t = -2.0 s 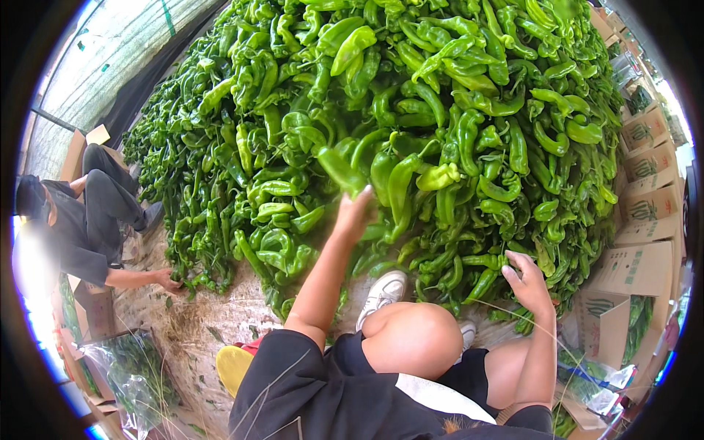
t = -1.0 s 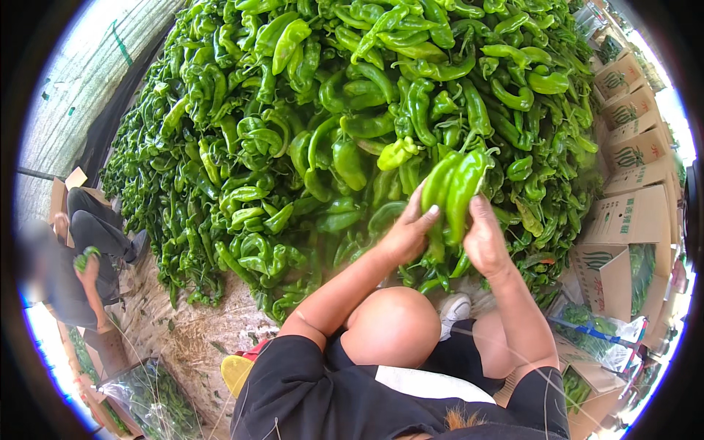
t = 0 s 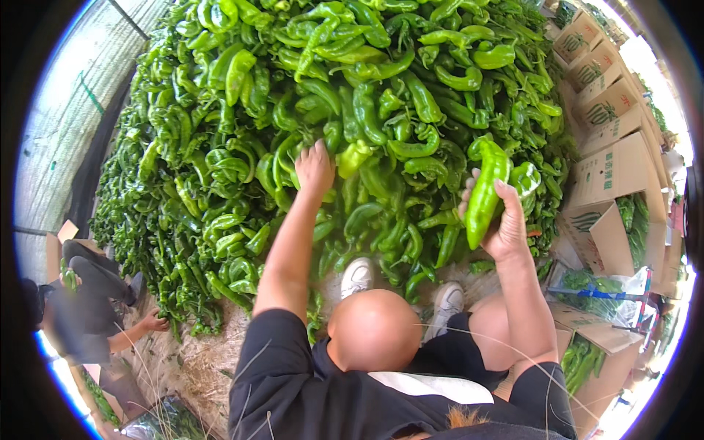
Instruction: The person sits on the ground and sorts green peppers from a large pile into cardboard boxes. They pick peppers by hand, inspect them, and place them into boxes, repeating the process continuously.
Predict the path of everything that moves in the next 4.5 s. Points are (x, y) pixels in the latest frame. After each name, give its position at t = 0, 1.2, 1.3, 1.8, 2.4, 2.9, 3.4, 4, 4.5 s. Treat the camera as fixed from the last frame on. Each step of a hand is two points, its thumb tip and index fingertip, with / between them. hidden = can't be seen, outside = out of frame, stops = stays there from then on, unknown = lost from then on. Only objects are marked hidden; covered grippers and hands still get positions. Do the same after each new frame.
bunch of green peppers: (494, 189) (540, 229) (526, 229) (534, 245) (446, 365) (563, 413) (529, 412) stops
curved green pepper: hidden (526, 306) (517, 306) (528, 310) (521, 365) (512, 397) (521, 408) (550, 410) (550, 404)
left hand: (325, 159)/(317, 144) (541, 282)/(540, 253) (540, 289)/(536, 254) (545, 299)/(553, 272) (477, 358)/(481, 344) (496, 409)/(491, 397) (511, 421)/(499, 409) (494, 370)/(483, 376) (469, 364)/(462, 365)
right hand: (498, 181)/(477, 171) (559, 275)/(539, 253) (559, 274)/(538, 254) (569, 290)/(574, 272) (497, 406)/(516, 387) (550, 439)/(583, 431) (521, 426)/(550, 418) (544, 421)/(558, 417) (542, 418)/(559, 410)

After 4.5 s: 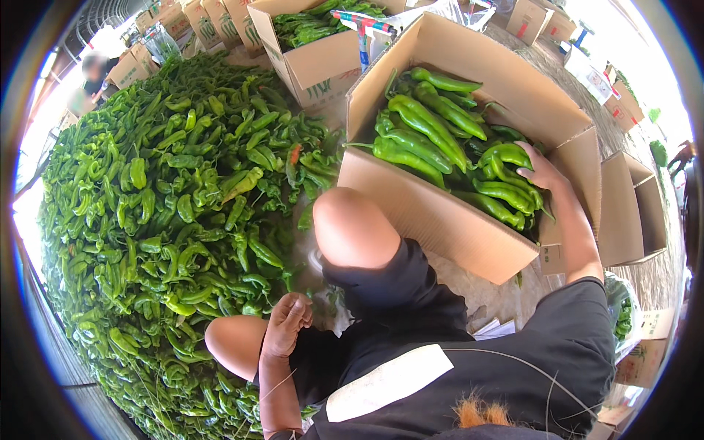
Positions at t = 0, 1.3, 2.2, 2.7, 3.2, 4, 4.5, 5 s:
left hand: (301, 300)/(310, 303) (166, 251)/(189, 229) (115, 269)/(99, 277) (147, 324)/(139, 322) (133, 264)/(116, 268) (146, 278)/(133, 272) (177, 293)/(167, 299) (189, 321)/(187, 311)
right hand: (522, 171)/(520, 144) (273, 189)/(254, 140) (176, 233)/(163, 206) (182, 237)/(167, 209) (187, 244)/(167, 217) (190, 248)/(166, 223) (166, 234)/(142, 206) unknown

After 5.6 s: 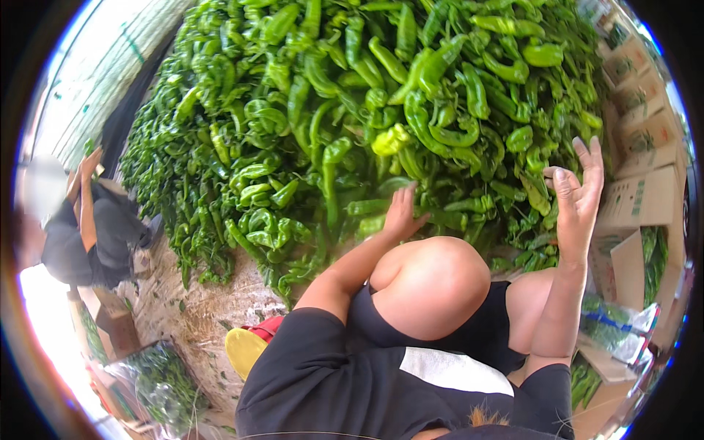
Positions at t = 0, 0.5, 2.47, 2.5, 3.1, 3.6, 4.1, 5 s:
pair of long green peppers: hidden hidden (509, 145) (516, 146) (576, 157) (585, 159) (592, 172) (626, 221)
left hand: (427, 214)/(416, 181) (451, 227)/(445, 206) (472, 125)/(480, 127) (457, 109)/(463, 111) (429, 70)/(407, 58) (436, 215)/(443, 187) (427, 127)/(417, 99) (465, 228)/(493, 208)
right hand: (560, 170)/(592, 140) (538, 208)/(560, 174) (504, 180)/(508, 146) (516, 176)/(514, 144) (592, 180)/(575, 155) (596, 186)/(583, 159) (604, 197)/(593, 171) (609, 255)/(619, 217)

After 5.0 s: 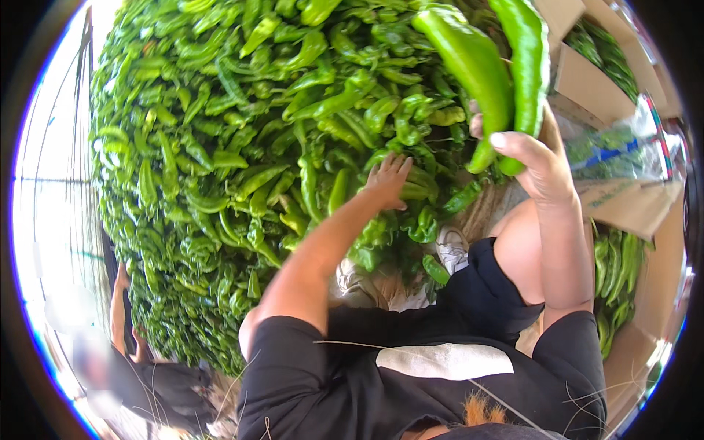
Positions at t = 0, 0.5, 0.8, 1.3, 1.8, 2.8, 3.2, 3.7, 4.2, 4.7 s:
pair of long green peppers: (497, 71) (521, 103) (443, 200) (542, 379) (627, 296) hidden hidden hidden hidden hidden
light green pepper: hidden hidden hidden hidden hidden hidden hidden (339, 142) (434, 258) (655, 304)
left hand: (399, 199)/(408, 162) (445, 184)/(424, 136) (447, 229)/(454, 200) (503, 363)/(519, 311) (482, 318)/(477, 277) (430, 260)/(423, 238) (398, 206)/(412, 162) (370, 164)/(345, 146) (414, 239)/(426, 237) (415, 227)/(418, 244)
right hand: (504, 135)/(491, 75) (509, 186)/(514, 115) (444, 299)/(449, 265) (564, 368)/(578, 350) (624, 321)/(633, 303) (637, 303)/(647, 302) (556, 317)/(580, 282) (489, 257)/(491, 224) (426, 303)/(439, 255) (638, 332)/(654, 303)

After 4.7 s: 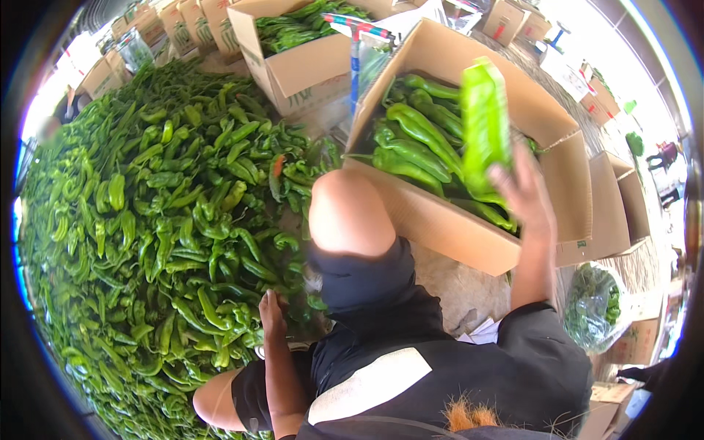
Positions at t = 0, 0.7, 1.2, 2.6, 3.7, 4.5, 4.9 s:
light green pepper: (485, 126) (509, 147) hidden hidden hidden hidden hidden
thick green pepper: (312, 235) (312, 235) (312, 235) (328, 219) (255, 267) (517, 163) (514, 165)
left hand: (267, 286)/(280, 295) (281, 288)/(292, 293) (294, 274)/(292, 277) (243, 308)/(247, 309) (221, 224)/(220, 216) (362, 237)/(374, 264) (369, 244)/(378, 269)
right hand: (493, 168)/(492, 126) (519, 144)/(525, 148) (514, 144)/(520, 136) (331, 235)/(338, 218) (312, 292)/(297, 285) (536, 184)/(540, 160) (536, 186)/(541, 176)

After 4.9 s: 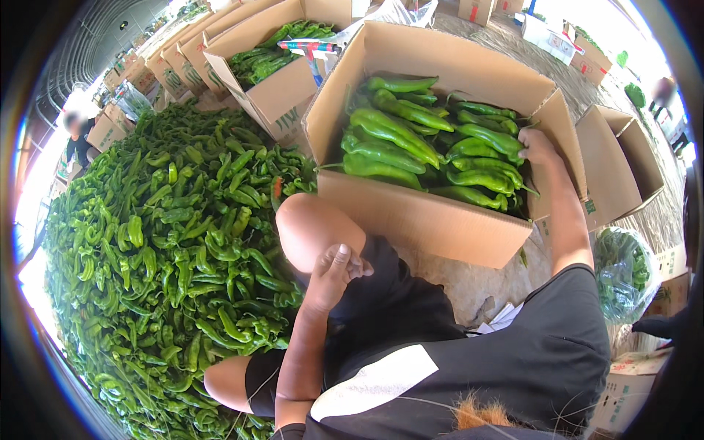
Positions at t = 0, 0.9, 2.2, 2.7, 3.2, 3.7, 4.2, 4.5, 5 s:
thick green pepper: (494, 140) (509, 146) hidden hidden hidden hidden hidden hidden hidden
long pale green pepper with curled tip: hidden hidden (203, 273) (204, 273) (195, 262) (219, 284) (242, 253) (300, 214) (486, 156)
left hand: (341, 244)/(355, 265) (357, 253)/(363, 263) (229, 273)/(199, 273) (226, 274)/(195, 258) (216, 293)/(197, 260) (181, 279)/(185, 250) (236, 255)/(208, 237) (297, 234)/(252, 203) (334, 270)/(334, 253)
right hand: (521, 154)/(524, 143) (507, 175)/(520, 156) (267, 278)/(231, 260) (254, 284)/(226, 263) (246, 271)/(223, 250) (240, 270)/(243, 276) (287, 274)/(279, 257) (350, 239)/(341, 204) (513, 166)/(500, 140)

